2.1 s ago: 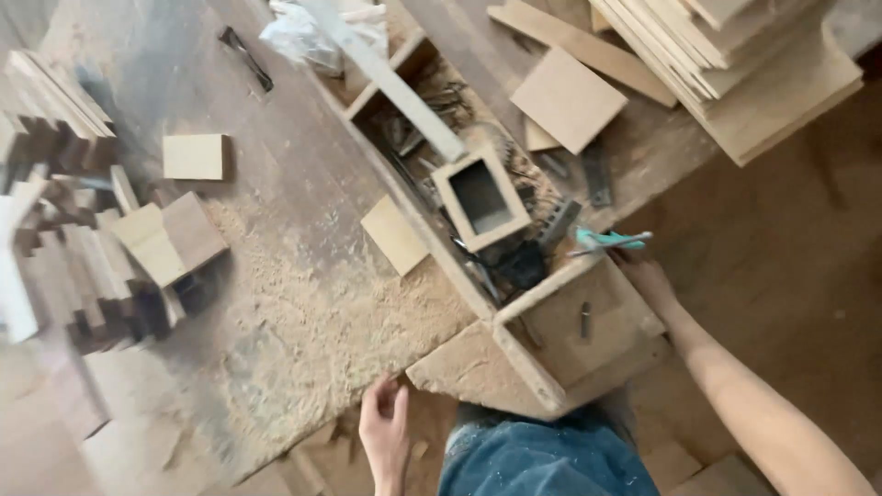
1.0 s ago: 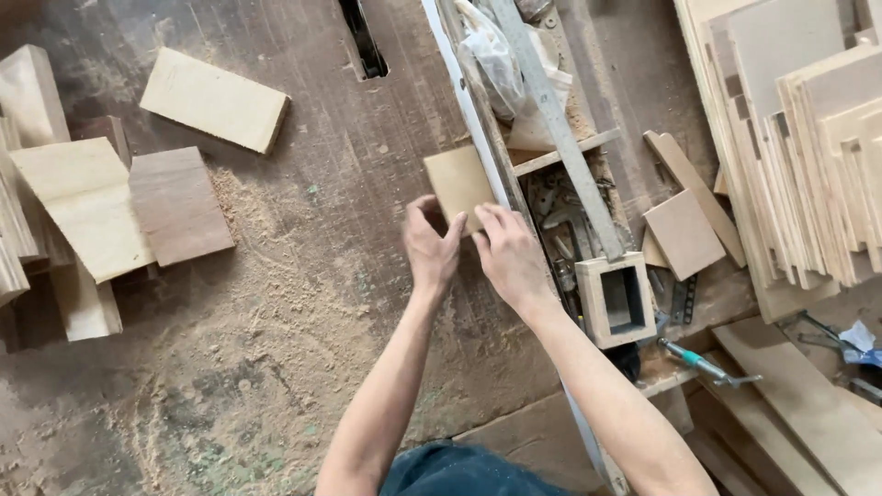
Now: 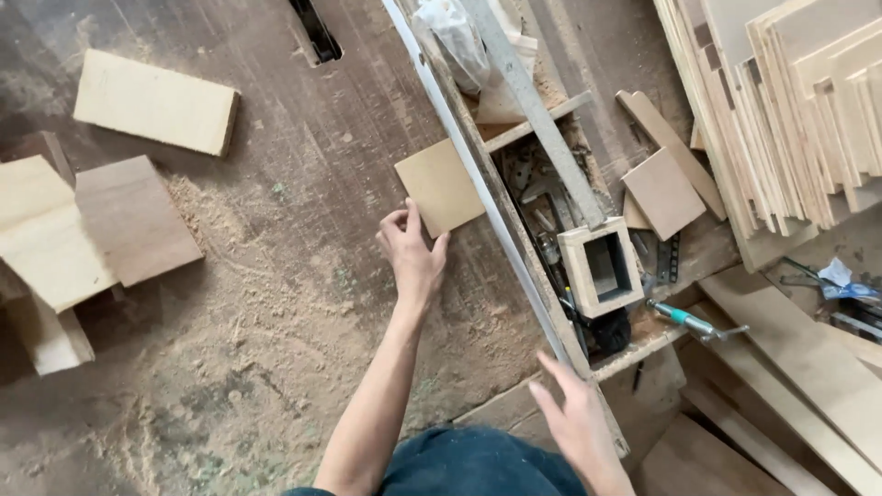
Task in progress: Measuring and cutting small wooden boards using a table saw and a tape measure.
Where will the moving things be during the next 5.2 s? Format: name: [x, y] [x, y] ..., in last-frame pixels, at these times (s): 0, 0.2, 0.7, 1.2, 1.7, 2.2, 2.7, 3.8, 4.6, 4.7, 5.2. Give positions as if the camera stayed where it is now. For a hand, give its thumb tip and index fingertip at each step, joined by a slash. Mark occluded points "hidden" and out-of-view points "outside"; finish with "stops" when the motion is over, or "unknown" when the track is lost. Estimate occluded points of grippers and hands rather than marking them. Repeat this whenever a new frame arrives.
small pale square board: [441, 186] [438, 183] [407, 133] [371, 64] [362, 41] outside outside outside [555, 403] [535, 419] outside
left hand: [445, 230]/[406, 198] [443, 228]/[410, 194] [420, 187]/[387, 149] [348, 164]/[328, 139] [336, 162]/[322, 140] [328, 162]/[313, 140] [326, 159]/[315, 139] [326, 165]/[316, 147] [517, 375]/[527, 400] [503, 402]/[498, 398] outside/[490, 484]
right hand: [533, 383]/[539, 353] [501, 319]/[501, 290] [434, 157]/[423, 145] [422, 87]/[388, 71] [401, 71]/[379, 49] [386, 24]/outside outside outside [611, 392]/[604, 402] [704, 380]/[692, 381] [640, 318]/[632, 311]

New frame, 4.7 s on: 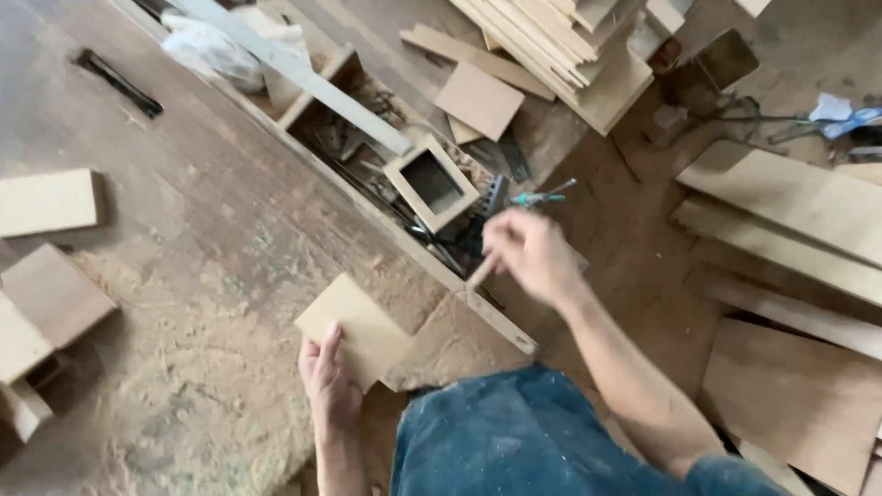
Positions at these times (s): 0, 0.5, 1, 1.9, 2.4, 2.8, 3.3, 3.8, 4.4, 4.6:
small pale square board: [354, 328] [421, 416] [421, 424] [315, 456] [260, 476] [266, 459] [278, 460] [229, 478] [253, 466] [253, 466]
black tape measure: [477, 239] [477, 239] [467, 236] [391, 378] [334, 405] [329, 411] [333, 412] [299, 420] [315, 421] [315, 422]
left hand: [334, 326]/[334, 326] [407, 421]/[387, 414] [408, 435]/[366, 440] [296, 444]/[295, 413] [255, 472]/[246, 447] [265, 457]/[262, 427] [271, 451]/[269, 430] [222, 473]/[218, 446] [237, 456]/[202, 441] [226, 453]/[211, 443]
right hand: [488, 236]/[485, 243] [459, 213]/[456, 210] [473, 256]/[475, 222] [354, 400]/[359, 384] [276, 452]/[293, 420] [282, 434]/[308, 398] [276, 454]/[315, 387] [226, 492]/[259, 435] [236, 482]/[286, 450] [233, 477]/[293, 445]

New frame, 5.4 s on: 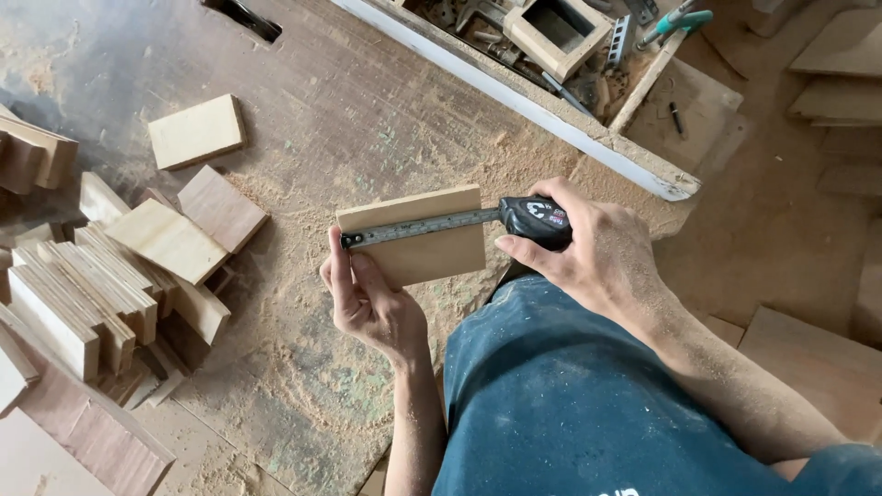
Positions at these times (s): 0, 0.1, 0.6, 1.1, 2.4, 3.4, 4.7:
small pale square board: [413, 237] [412, 238] [483, 293] [466, 292] [465, 297] [456, 309] [436, 308]
black tape measure: [536, 220] [535, 220] [541, 226] [507, 262] [505, 255] [507, 273] [542, 246]
left hand: [351, 265]/[328, 239] [351, 264]/[326, 239] [450, 307]/[425, 292] [455, 317]/[453, 284] [475, 319]/[434, 242] [422, 289]/[471, 224] [362, 304]/[429, 237]
right hand: [498, 238]/[531, 204] [500, 238]/[532, 202] [521, 234]/[530, 237] [479, 274]/[488, 277] [480, 282]/[485, 249] [452, 301]/[487, 273] [496, 280]/[523, 223]

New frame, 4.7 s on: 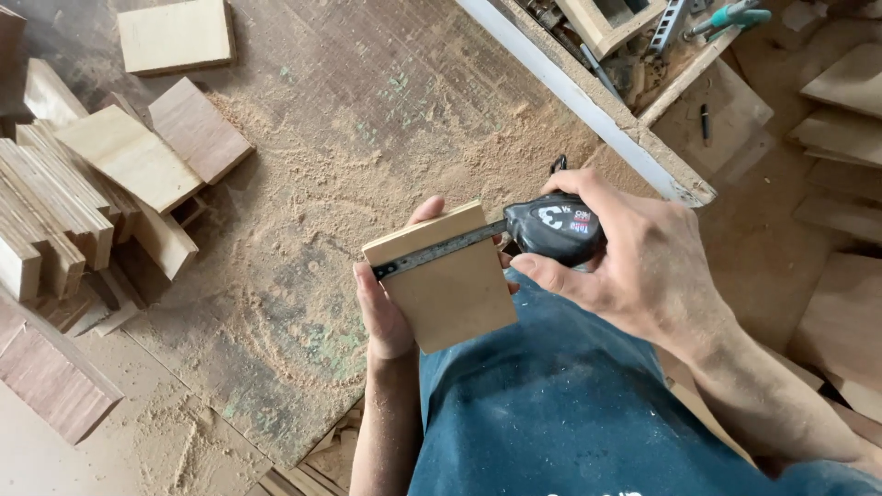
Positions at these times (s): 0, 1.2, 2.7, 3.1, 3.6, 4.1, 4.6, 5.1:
small pale square board: [441, 280] [420, 301] [584, 227] [368, 95] outside hidden hidden hidden
black tape measure: [554, 229] [523, 212] [658, 74] stops
small plywood board with a knot and brown back: hidden hidden outside outside outside outside outside [419, 74]
left hand: [362, 265]/[442, 200] [452, 334]/[420, 253] [570, 230]/[547, 232] [326, 82]/[329, 81] outside unknown
right hand: [518, 261]/[553, 202] [513, 219]/[512, 229] [703, 69]/[694, 17] [732, 50]/[741, 10] [802, 106]/[801, 102] outside outside [590, 110]/[593, 13]

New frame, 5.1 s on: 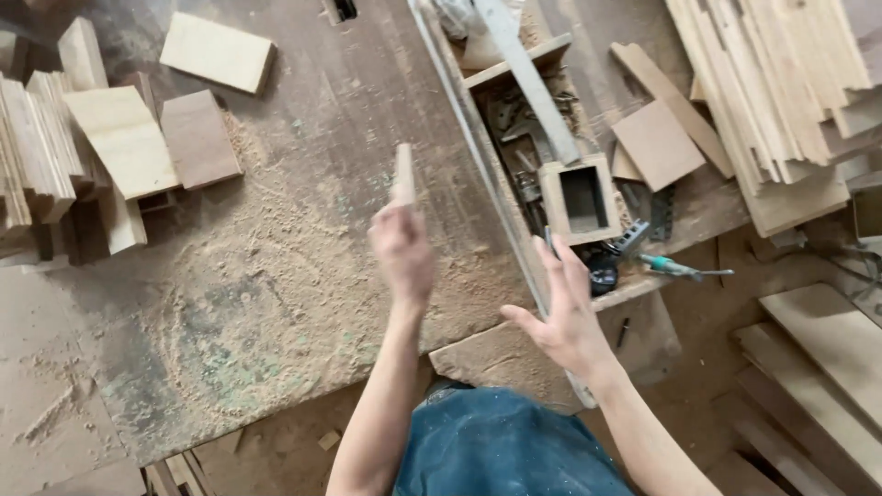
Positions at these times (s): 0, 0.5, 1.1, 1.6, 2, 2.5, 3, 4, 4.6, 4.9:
black tape measure: [599, 277] [599, 277] [599, 277] [599, 277] [599, 277] [593, 277] [548, 346] [536, 344] [531, 320] [507, 292]
small plywood board with a knot and brown back: [404, 186] [457, 200] [422, 174] [449, 198] [455, 191] [454, 242] [483, 262] [479, 260] [482, 258] [480, 298]
left hand: [428, 227]/[418, 213] [457, 240]/[412, 197] [407, 184]/[397, 179] [438, 241]/[410, 209] [448, 220]/[418, 199] [437, 249]/[423, 234] [505, 325]/[512, 309] [471, 271]/[446, 237] [471, 271]/[469, 261] [454, 304]/[452, 261]
right hand: [501, 313]/[534, 239] [522, 323]/[562, 277] [571, 310]/[611, 271] [560, 336]/[598, 298] [582, 290]/[611, 255] [585, 290]/[608, 254] [533, 363]/[538, 338] [518, 340]/[519, 337] [507, 314]/[511, 316] [489, 290]/[496, 294]

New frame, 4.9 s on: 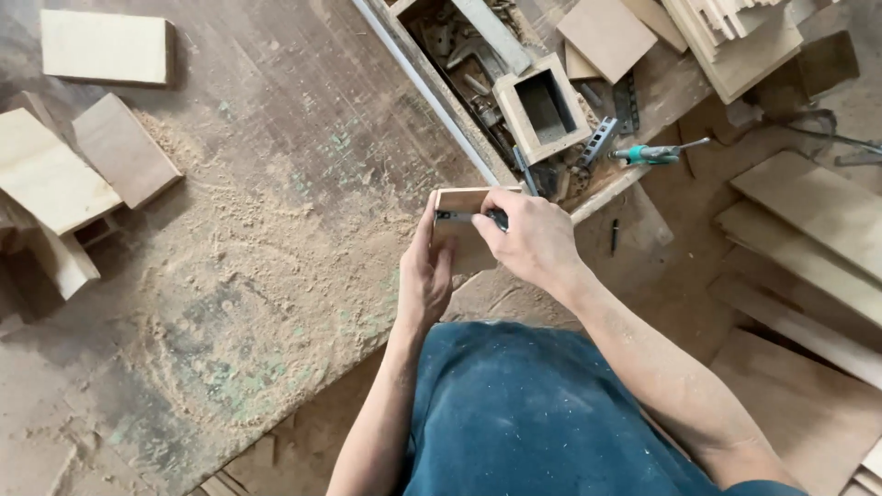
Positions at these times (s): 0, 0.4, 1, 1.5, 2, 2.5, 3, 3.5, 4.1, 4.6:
black tape measure: [496, 218] [531, 216] [556, 215] [550, 220] [540, 217] [517, 201] [442, 146] [459, 121] [592, 165] [482, 244]
small plywood board with a knot and brown back: [470, 230] [469, 236] [458, 236] [434, 216] [448, 223] [432, 227] [401, 204] [419, 177] [396, 118] [390, 104]
left hand: [445, 244]/[430, 198] [438, 243]/[413, 197] [425, 240]/[392, 195] [421, 244]/[398, 224] [445, 251]/[422, 232] [429, 251]/[412, 239] [407, 222]/[392, 213] [430, 195]/[411, 191] [402, 147]/[346, 128] [391, 159]/[364, 130]
right hand: [477, 218]/[485, 221] [509, 216]/[517, 216] [534, 214]/[540, 216] [523, 217]/[526, 225] [520, 209]/[527, 214] [500, 198]/[505, 202] [434, 151]/[445, 150] [451, 123]/[458, 123] [572, 162]/[565, 173] [459, 249]/[472, 246]

